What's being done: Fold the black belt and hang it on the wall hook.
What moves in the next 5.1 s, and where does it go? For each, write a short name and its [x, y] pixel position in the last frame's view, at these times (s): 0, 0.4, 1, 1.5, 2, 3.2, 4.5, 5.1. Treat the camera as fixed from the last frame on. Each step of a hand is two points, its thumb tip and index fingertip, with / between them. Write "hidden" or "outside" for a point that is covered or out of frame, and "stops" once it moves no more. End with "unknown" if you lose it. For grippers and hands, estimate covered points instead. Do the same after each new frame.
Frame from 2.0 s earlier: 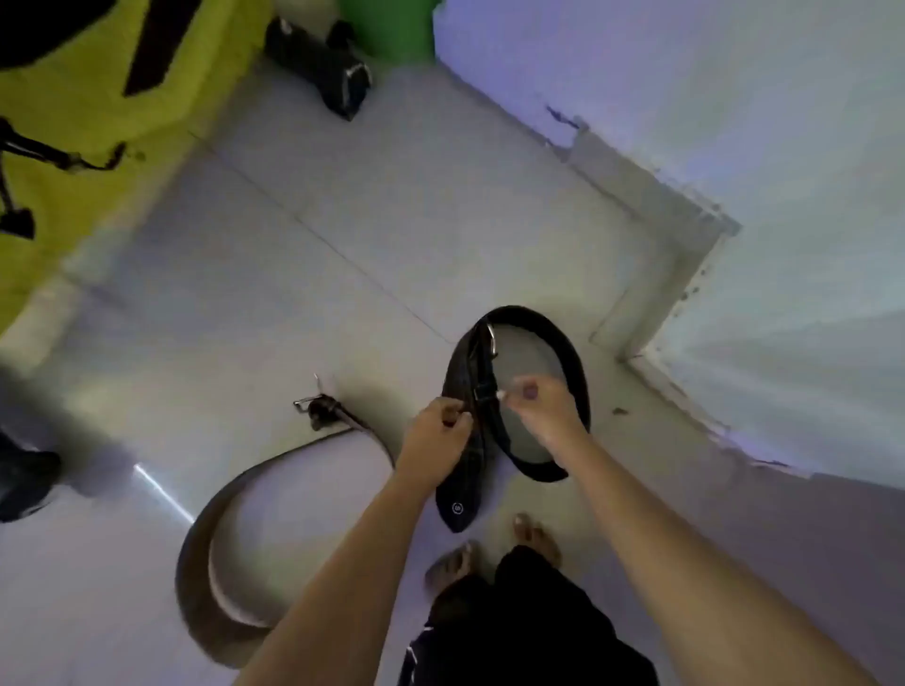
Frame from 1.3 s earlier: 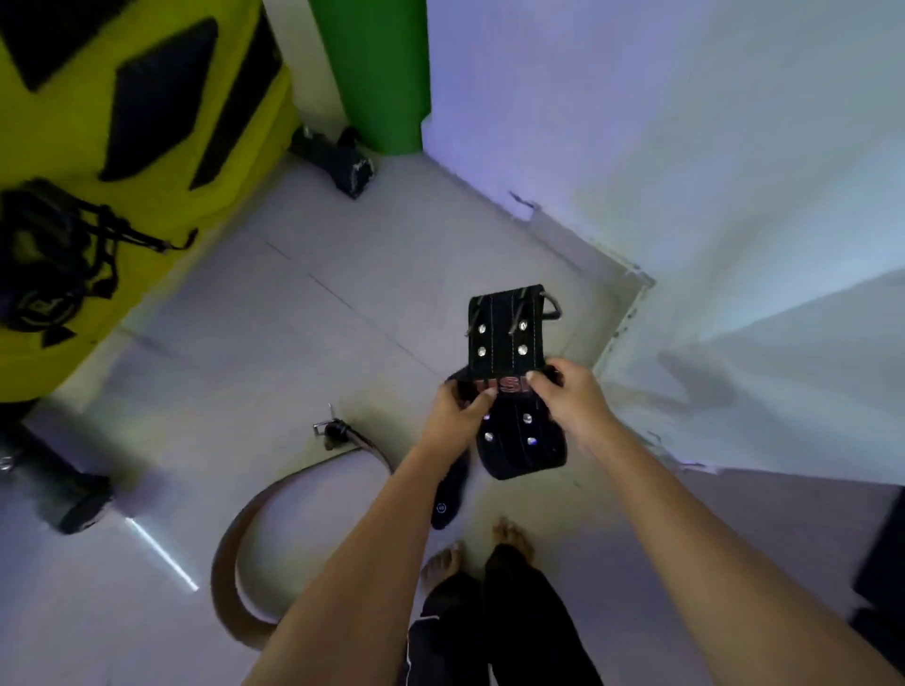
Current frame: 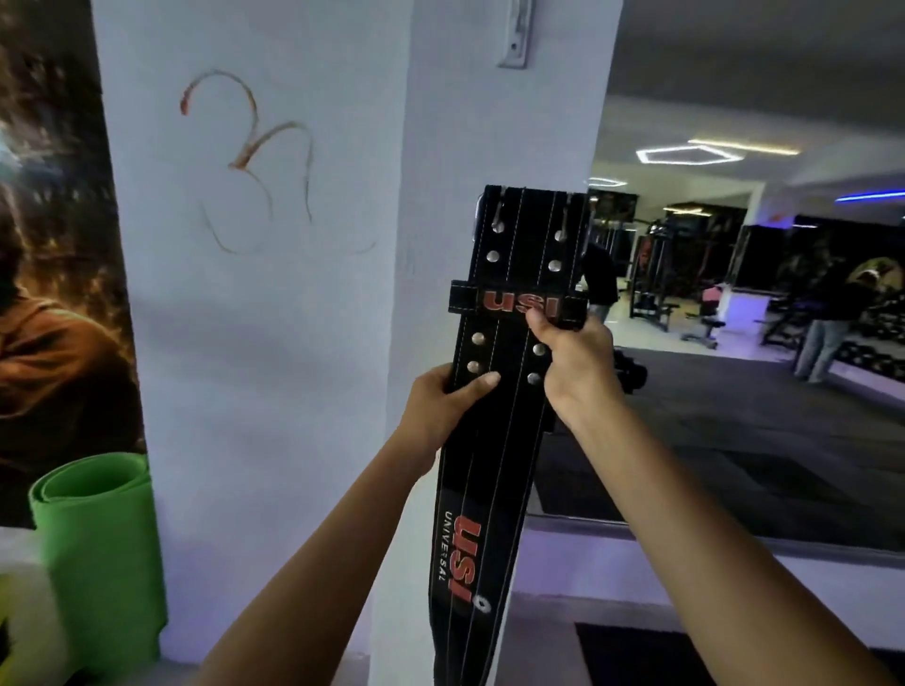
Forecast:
black USI weightlifting belt: [484, 467] [532, 449] [522, 462] [522, 463] [528, 491] [511, 469] [502, 365] [492, 271]
left hand: [498, 375]/[496, 375] [544, 448]/[542, 432] [519, 556]/[530, 542] [522, 536]/[526, 531] [555, 300]/[550, 304] [533, 278]/[530, 279] [455, 99]/[481, 106] [460, 11]/[483, 26]
right hand: [525, 311]/[536, 302] [576, 272]/[590, 259] [594, 279]/[614, 282] [590, 282]/[605, 279] [576, 344]/[586, 337] [590, 295]/[568, 314] [577, 78]/[544, 115] [567, 6]/[547, 45]

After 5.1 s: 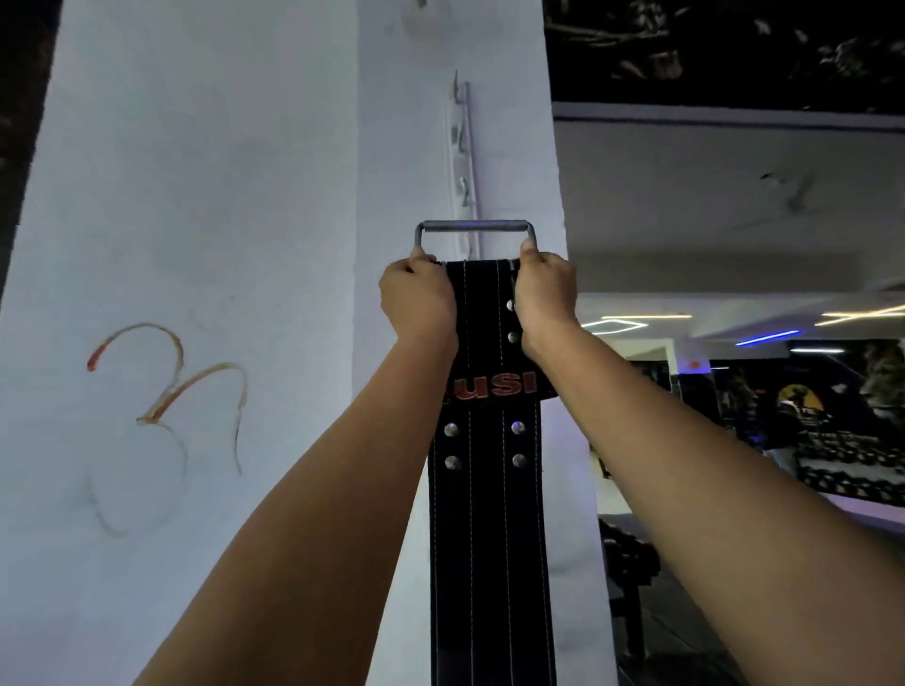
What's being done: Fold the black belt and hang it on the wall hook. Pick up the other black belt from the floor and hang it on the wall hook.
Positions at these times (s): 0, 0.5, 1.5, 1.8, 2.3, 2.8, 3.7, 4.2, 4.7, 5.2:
black USI weightlifting belt: [488, 516] [489, 462] outside hidden hidden hidden hidden hidden hidden hidden
left hand: [414, 250]/[439, 261] [423, 273]/[442, 284] [453, 410]/[433, 404] [477, 584]/[439, 518] unknown
right hand: [528, 237]/[518, 272] [518, 259]/[506, 290] [529, 413]/[549, 397] [540, 550]/[555, 504] unknown

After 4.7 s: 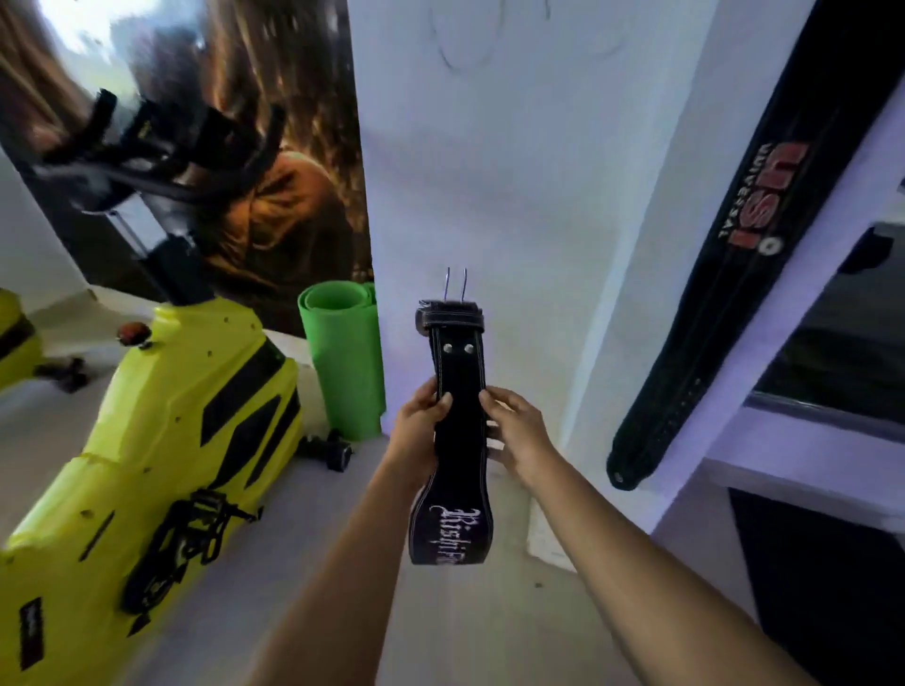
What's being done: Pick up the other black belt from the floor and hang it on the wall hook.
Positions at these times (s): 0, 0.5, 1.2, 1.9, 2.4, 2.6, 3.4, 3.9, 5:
black Rishi Fitness leather belt: [455, 495] [800, 429] outside outside outside outside outside outside outside
left hand: [453, 400]/[459, 375] [723, 281]/[740, 239] outside/[887, 365] outside outside outside outside outside outside
right hand: [477, 394]/[473, 391] [759, 200]/[747, 187] outside outside outside outside outside outside outside

